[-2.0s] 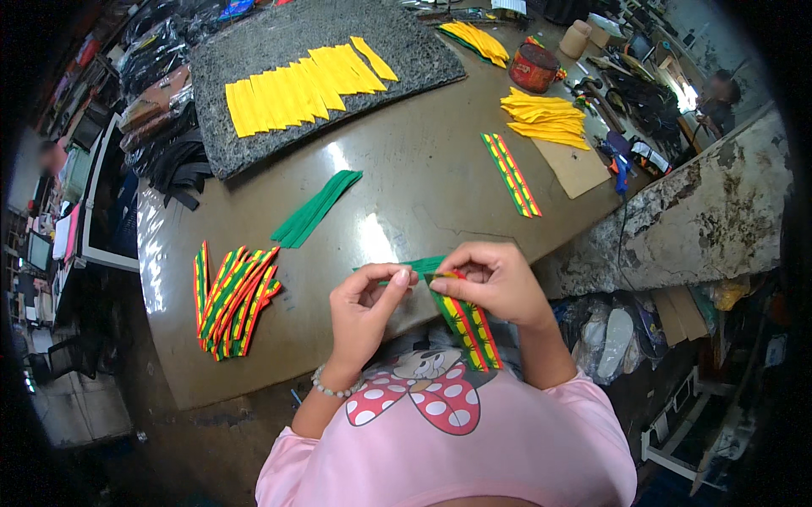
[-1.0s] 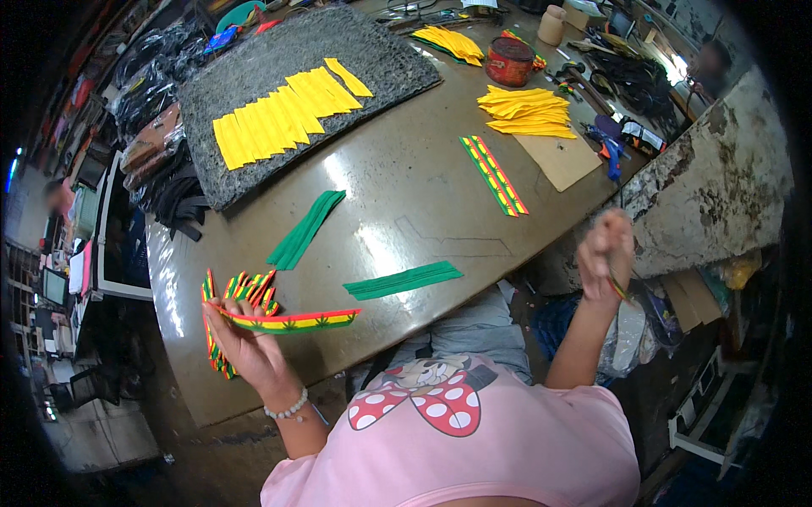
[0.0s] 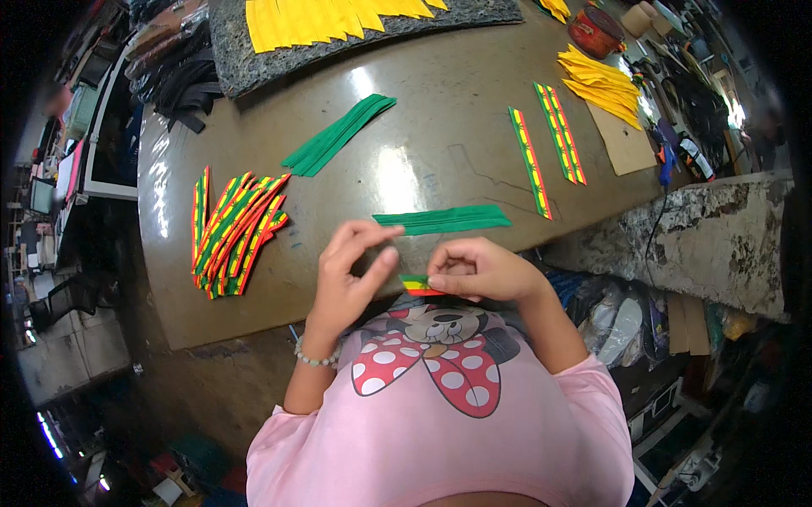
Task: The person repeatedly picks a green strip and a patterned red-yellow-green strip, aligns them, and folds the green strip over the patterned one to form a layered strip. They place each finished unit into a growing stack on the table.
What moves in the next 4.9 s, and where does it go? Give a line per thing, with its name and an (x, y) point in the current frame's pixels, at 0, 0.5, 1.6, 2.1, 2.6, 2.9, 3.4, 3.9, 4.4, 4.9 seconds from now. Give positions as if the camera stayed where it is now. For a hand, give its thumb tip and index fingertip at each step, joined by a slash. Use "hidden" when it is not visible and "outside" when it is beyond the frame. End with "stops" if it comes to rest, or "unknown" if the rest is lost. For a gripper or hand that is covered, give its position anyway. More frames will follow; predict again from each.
green zipper strip: (443, 219) (417, 219) (424, 215) (436, 206) (425, 211) (417, 214) (421, 215) (420, 214) (425, 213) (421, 218)
red-yellow-green patterned strip: (429, 286) (425, 235) (424, 234) (473, 236) (450, 209) (411, 229) (407, 231) (410, 229) (421, 228) (420, 234)
left hand: (394, 255)/(393, 236) (390, 244)/(385, 221) (389, 240)/(388, 221) (383, 230)/(381, 213) (383, 227)/(374, 213) (379, 241)/(375, 224) (379, 242)/(375, 222) (380, 236)/(375, 221) (381, 242)/(391, 232) (394, 256)/(400, 231)
right hand: (431, 280)/(431, 282) (415, 236)/(423, 234) (423, 231)/(432, 229) (469, 224)/(466, 213) (450, 206)/(451, 208) (398, 231)/(410, 230) (402, 231)/(416, 229) (400, 229)/(415, 229) (427, 221)/(447, 220) (415, 225)/(434, 222)

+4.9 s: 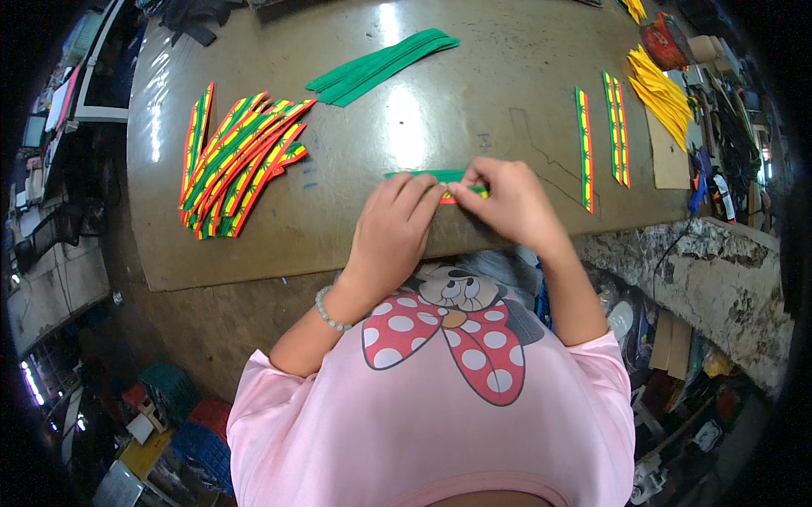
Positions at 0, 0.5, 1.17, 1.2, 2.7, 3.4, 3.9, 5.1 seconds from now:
green zipper strip: (454, 176) (441, 187) (435, 186) (435, 184) (431, 181) (434, 178) (433, 174) (418, 194)
red-yellow-green patterned strip: (454, 195) (439, 206) (444, 204) (443, 202) (434, 199) (442, 197) (435, 193) (412, 179)
red-yellow-green patterned strip: (585, 148) (585, 148) (585, 148) (585, 148) (585, 148) (585, 148) (585, 148) (577, 234)
left hand: (422, 214)/(434, 187) (408, 236)/(427, 201) (421, 227)/(430, 196) (427, 228)/(436, 197) (457, 233)/(470, 199) (457, 226)/(475, 195) (380, 194)/(376, 175) (407, 205)/(399, 180)
right hand: (451, 184)/(470, 184) (445, 198)/(464, 199) (463, 195)/(484, 197) (463, 195)/(484, 196) (499, 196)/(511, 206) (519, 193)/(530, 191) (505, 227)/(501, 192) (579, 208)/(566, 180)

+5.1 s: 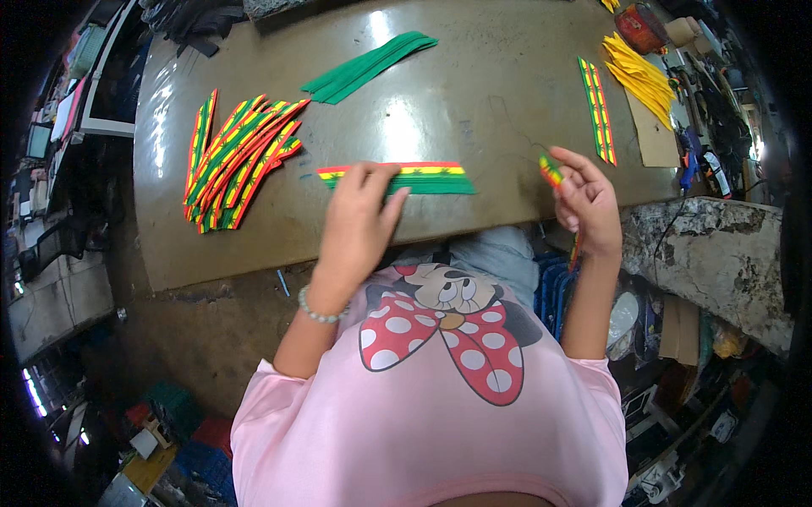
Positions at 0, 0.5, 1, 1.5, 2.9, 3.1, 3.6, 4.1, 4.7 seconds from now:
red-yellow-green patterned strip: (566, 209) (446, 239) (389, 197) (390, 199) (405, 199) (413, 199) (415, 198) (408, 195) (420, 196)
left hand: (398, 194)/(389, 170) (407, 239)/(401, 234) (355, 202)/(356, 175) (357, 198)/(356, 175) (385, 220)/(390, 189) (385, 224)/(393, 189) (385, 228)/(400, 191) (405, 225)/(418, 192) (423, 222)/(431, 190)
right hand: (565, 183)/(550, 159) (432, 238)/(436, 237) (378, 193)/(393, 193) (381, 194)/(399, 195) (411, 187)/(436, 191) (434, 192)/(459, 196) (440, 189)/(458, 195) (434, 188)/(454, 192) (460, 192)/(475, 195)

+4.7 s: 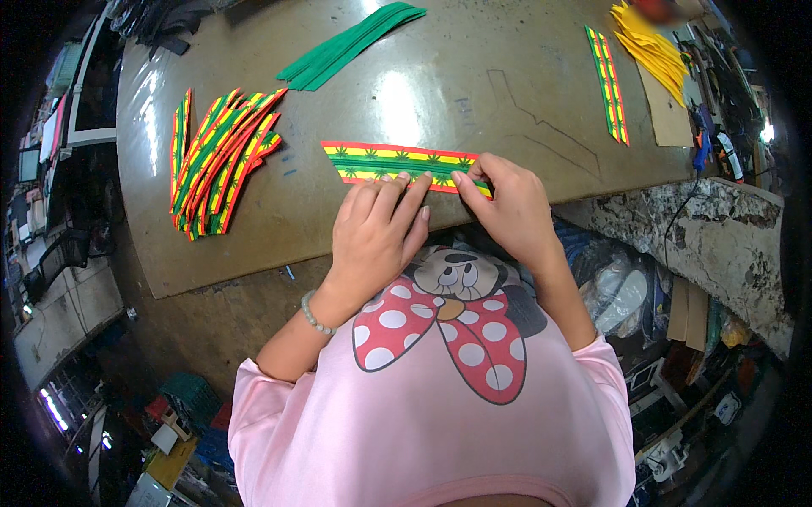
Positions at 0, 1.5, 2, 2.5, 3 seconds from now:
green zipper strip: (406, 166) (413, 170) (425, 194) (425, 205) (424, 204)
red-yellow-green patterned strip: (402, 152) (402, 160) (416, 184) (414, 200) (414, 199)
red-yellow-green patterned strip: (416, 181) (429, 184) (435, 206) (437, 215) (438, 213)
left hand: (420, 211)/(427, 176) (434, 206)/(445, 175) (446, 195)/(471, 145) (451, 200)/(481, 148) (454, 201)/(479, 140)
right hand: (459, 177)/(476, 179) (485, 200)/(489, 182) (488, 173)/(498, 145) (497, 172)/(508, 161) (503, 167)/(500, 148)

